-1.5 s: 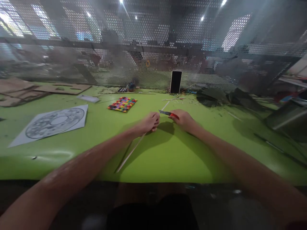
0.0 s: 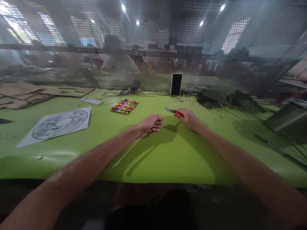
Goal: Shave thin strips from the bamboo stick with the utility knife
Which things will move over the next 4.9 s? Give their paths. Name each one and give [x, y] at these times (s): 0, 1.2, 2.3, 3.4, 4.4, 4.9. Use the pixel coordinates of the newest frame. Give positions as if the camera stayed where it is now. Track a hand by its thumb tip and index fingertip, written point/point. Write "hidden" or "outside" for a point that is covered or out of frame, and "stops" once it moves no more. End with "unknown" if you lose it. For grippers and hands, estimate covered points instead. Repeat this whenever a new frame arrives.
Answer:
red utility knife: [177, 113] [180, 112] [180, 110] [184, 108] [180, 112] [181, 111]
right hand: [174, 114]/[172, 112] [177, 113]/[175, 111] [176, 111]/[175, 110] [183, 109]/[181, 109] [176, 113]/[174, 111] [178, 112]/[177, 111]

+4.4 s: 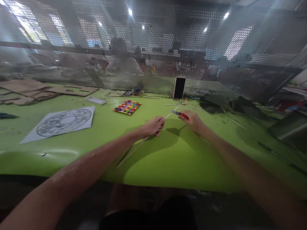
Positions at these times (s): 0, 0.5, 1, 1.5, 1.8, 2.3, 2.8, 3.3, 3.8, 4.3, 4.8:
red utility knife: [182, 115] [184, 114] [184, 114] [187, 112] [186, 112] [173, 119] [182, 114] stops
right hand: [178, 116]/[177, 114] [181, 116]/[179, 114] [179, 116]/[178, 114] [184, 113]/[183, 112] [182, 114]/[181, 112] [171, 123]/[168, 120] [178, 116]/[176, 114] [175, 119]/[174, 116] [176, 118]/[175, 117] stops

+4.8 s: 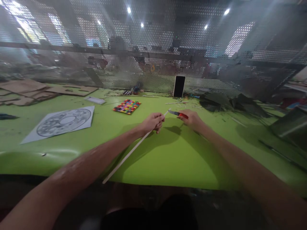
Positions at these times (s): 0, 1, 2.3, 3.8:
thin bamboo stick: [143, 138] [142, 139] [145, 139] [175, 127]
red utility knife: [180, 114] [182, 113] [189, 111] [190, 110]
left hand: [165, 117]/[164, 121] [165, 116]/[164, 121] [165, 118]/[165, 124] [176, 124]/[177, 130]
right hand: [177, 116]/[175, 114] [178, 116]/[177, 113] [186, 111]/[185, 112] [190, 107]/[183, 104]

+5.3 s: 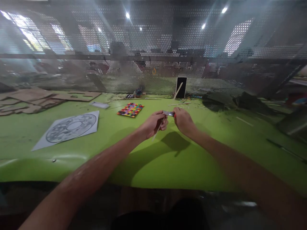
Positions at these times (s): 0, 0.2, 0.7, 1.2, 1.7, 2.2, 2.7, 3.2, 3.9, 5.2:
thin bamboo stick: [167, 112] [168, 113] [166, 112] [165, 113] [164, 114] [164, 114] [165, 115] [172, 115] [175, 119] [172, 120]
red utility knife: [174, 114] [174, 114] [175, 114] [175, 113] [176, 113] [177, 113] [181, 111] [196, 105] [190, 107] [184, 111]
left hand: [166, 115]/[166, 117] [166, 115]/[165, 117] [165, 114]/[164, 116] [165, 114]/[163, 116] [165, 115]/[163, 117] [165, 115]/[164, 117] [166, 117]/[166, 119] [169, 119]/[169, 124] [175, 121]/[175, 125] [175, 120]/[174, 122]
right hand: [176, 113]/[173, 115] [177, 112]/[173, 114] [178, 114]/[173, 114] [179, 112]/[175, 112] [179, 111]/[175, 110] [180, 111]/[176, 111] [186, 110]/[183, 109] [192, 104]/[193, 108] [178, 104]/[184, 110] [182, 110]/[179, 111]

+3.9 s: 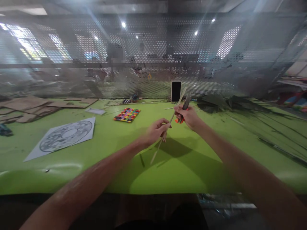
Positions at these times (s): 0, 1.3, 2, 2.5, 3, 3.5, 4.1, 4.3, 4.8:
thin bamboo stick: [170, 123] [167, 124] [165, 125] [167, 128] [168, 126] [167, 129] [175, 141] [170, 130] [167, 129]
red utility knife: [184, 110] [179, 114] [177, 114] [178, 113] [179, 117] [176, 117] [188, 109] [184, 111] [177, 117]
left hand: [170, 124]/[170, 128] [169, 124]/[169, 126] [169, 122]/[168, 124] [170, 126]/[170, 127] [170, 126]/[168, 127] [170, 127]/[169, 129] [178, 137]/[176, 139] [173, 129]/[170, 131] [171, 124]/[169, 128]
right hand: [172, 107]/[179, 113] [177, 113]/[175, 114] [176, 112]/[173, 114] [177, 111]/[175, 113] [175, 115]/[176, 120] [175, 115]/[172, 117] [184, 108]/[183, 112] [181, 110]/[181, 115] [174, 116]/[171, 118]

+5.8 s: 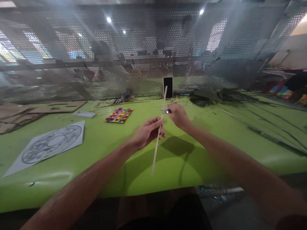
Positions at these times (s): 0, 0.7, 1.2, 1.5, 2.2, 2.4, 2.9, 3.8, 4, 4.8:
thin bamboo stick: [160, 127] [164, 130] [159, 127] [159, 126] [159, 126] [157, 126] [162, 135] [156, 124] [156, 125] [159, 131]
red utility knife: [171, 111] [182, 103] [170, 113] [171, 112] [172, 113] [170, 114] [178, 110] [167, 117] [168, 117] [177, 111]
left hand: [164, 121]/[162, 126] [167, 126]/[165, 130] [162, 120]/[161, 124] [163, 121]/[161, 125] [163, 122]/[161, 126] [161, 121]/[160, 125] [167, 127]/[164, 131] [160, 120]/[159, 124] [160, 121]/[159, 125] [165, 126]/[163, 130]
right hand: [169, 110]/[166, 113] [180, 103]/[179, 108] [168, 113]/[167, 116] [171, 112]/[169, 114] [171, 112]/[171, 114] [169, 114]/[169, 117] [175, 110]/[175, 111] [168, 117]/[168, 119] [168, 116]/[167, 119] [174, 111]/[175, 112]

